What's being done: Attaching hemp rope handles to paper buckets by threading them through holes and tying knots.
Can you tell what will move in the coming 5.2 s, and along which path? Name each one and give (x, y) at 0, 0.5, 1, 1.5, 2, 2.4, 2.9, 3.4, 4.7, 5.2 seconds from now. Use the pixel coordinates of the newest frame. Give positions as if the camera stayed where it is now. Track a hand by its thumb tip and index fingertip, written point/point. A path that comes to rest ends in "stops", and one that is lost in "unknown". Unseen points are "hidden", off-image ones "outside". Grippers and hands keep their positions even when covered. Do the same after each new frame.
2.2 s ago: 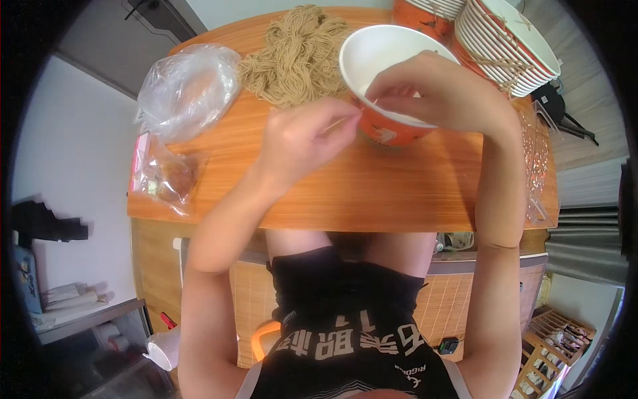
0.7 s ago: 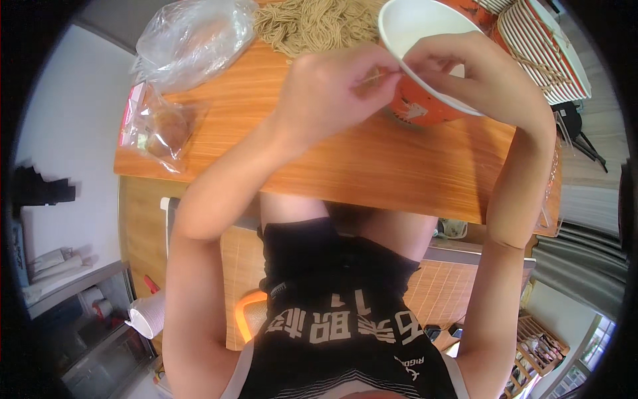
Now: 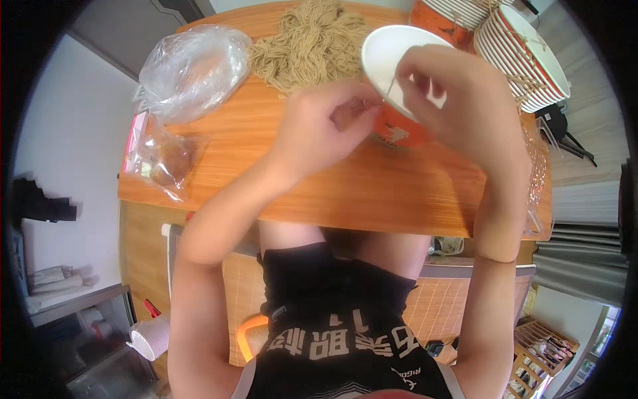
orange paper bucket with white interior: (407, 85) (420, 83) (415, 75) (408, 64) (408, 63) (410, 67) (407, 63) (413, 61) (406, 75) (406, 77)
single hemp rope strand: (367, 106) (369, 109) (360, 106) (374, 100) (365, 94) (368, 94) (373, 99) (381, 94) (372, 101) (375, 104)
left hand: (369, 110)/(370, 103) (371, 103)/(374, 115) (361, 92)/(365, 92) (367, 108)/(369, 101) (358, 95)/(358, 88) (359, 95)/(361, 92) (362, 98)/(367, 94) (378, 94)/(379, 88) (376, 110)/(378, 103) (371, 104)/(379, 98)
right hand: (416, 84)/(412, 77) (384, 143)/(374, 127) (352, 124)/(341, 125) (388, 103)/(368, 112) (384, 104)/(368, 103) (382, 109)/(364, 102) (377, 110)/(376, 109) (370, 113)/(380, 114) (399, 111)/(396, 99) (399, 109)/(398, 100)

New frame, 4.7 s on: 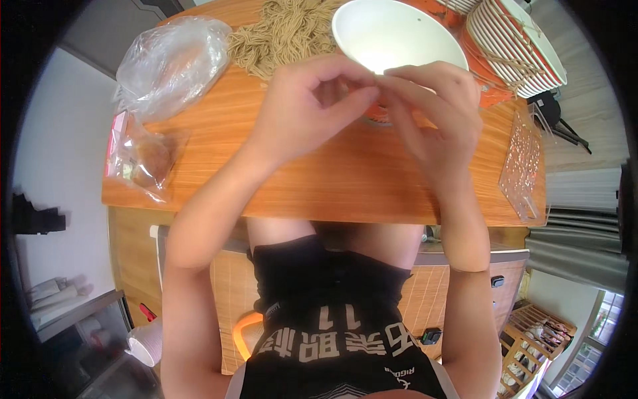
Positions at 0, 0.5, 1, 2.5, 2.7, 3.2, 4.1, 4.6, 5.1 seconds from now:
orange paper bucket with white interior: (397, 58) (397, 59) (390, 55) (383, 61) stops
single hemp rope strand: (361, 86) (364, 88) (373, 94) (363, 80) (365, 77) (367, 81) (349, 81) (361, 90) (339, 72)
left hand: (366, 95)/(367, 87) (360, 89)/(368, 82) (361, 88)/(373, 83) (355, 77)/(355, 71) (355, 78)/(362, 65) (348, 78)/(359, 69) (340, 69)/(340, 63) (358, 90)/(363, 75) (328, 68)/(326, 56)
right hand: (389, 95)/(387, 82) (389, 94)/(389, 84) (401, 98)/(397, 89) (383, 99)/(386, 80) (375, 95)/(379, 77) (379, 88)/(383, 81) (386, 101)/(389, 85) (380, 101)/(375, 88) (386, 104)/(387, 87)

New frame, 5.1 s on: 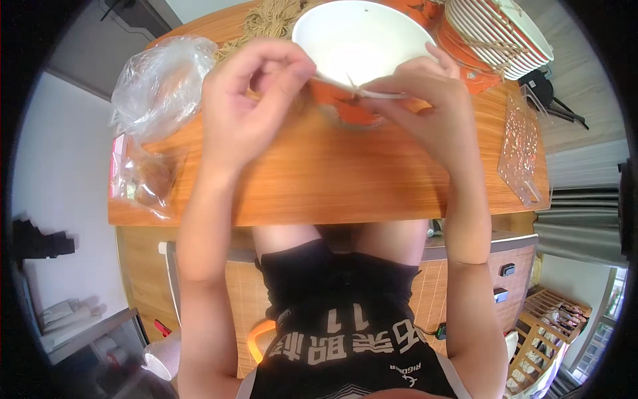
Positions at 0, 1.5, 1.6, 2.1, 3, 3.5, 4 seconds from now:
orange paper bucket with white interior: (363, 61) (410, 88) (404, 83) (378, 88) stops
single hemp rope strand: (319, 79) (291, 58) (294, 59) (283, 38) (302, 72) (308, 113) (314, 103)
left hand: (307, 76)/(304, 64) (235, 35)/(254, 62) (231, 35)/(254, 51) (217, 35)/(222, 31) (208, 132)/(217, 110) (318, 200)/(323, 181) (309, 153)/(307, 151)
right hand: (371, 103)/(369, 86) (360, 155)/(374, 102) (377, 144)/(388, 109) (415, 169)/(408, 158) (299, 176)/(305, 169) (337, 197)/(353, 190) (403, 112)/(397, 104)

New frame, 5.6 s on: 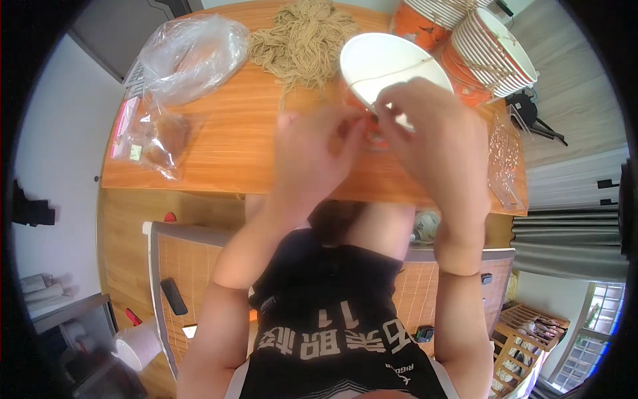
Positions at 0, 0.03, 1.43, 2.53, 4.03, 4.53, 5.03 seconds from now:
orange paper bucket with white interior: (395, 88) (393, 89) (373, 90) (377, 88) (379, 94) stops
single hemp rope strand: (359, 81) (357, 83) (341, 87) (347, 84) (346, 91) (348, 92) (355, 91)
left hand: (357, 125)/(354, 116) (357, 128)/(354, 117) (339, 116)/(334, 111) (349, 129)/(346, 121) (351, 134)/(353, 124) (356, 131)/(360, 122) (357, 119)/(364, 112)
right hand: (384, 112)/(389, 109) (382, 116)/(388, 114) (353, 127)/(340, 119) (353, 138)/(359, 123) (377, 124)/(383, 119) (378, 131)/(377, 123) (382, 131)/(380, 125)

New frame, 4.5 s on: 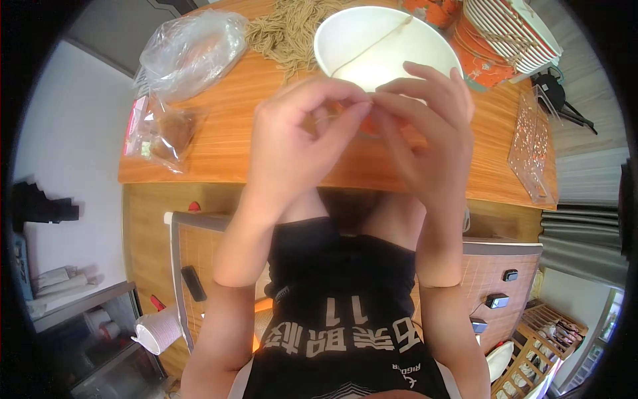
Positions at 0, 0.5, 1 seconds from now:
left hand: (354, 111)/(357, 100) (353, 97)/(359, 89) (350, 97)/(362, 87)

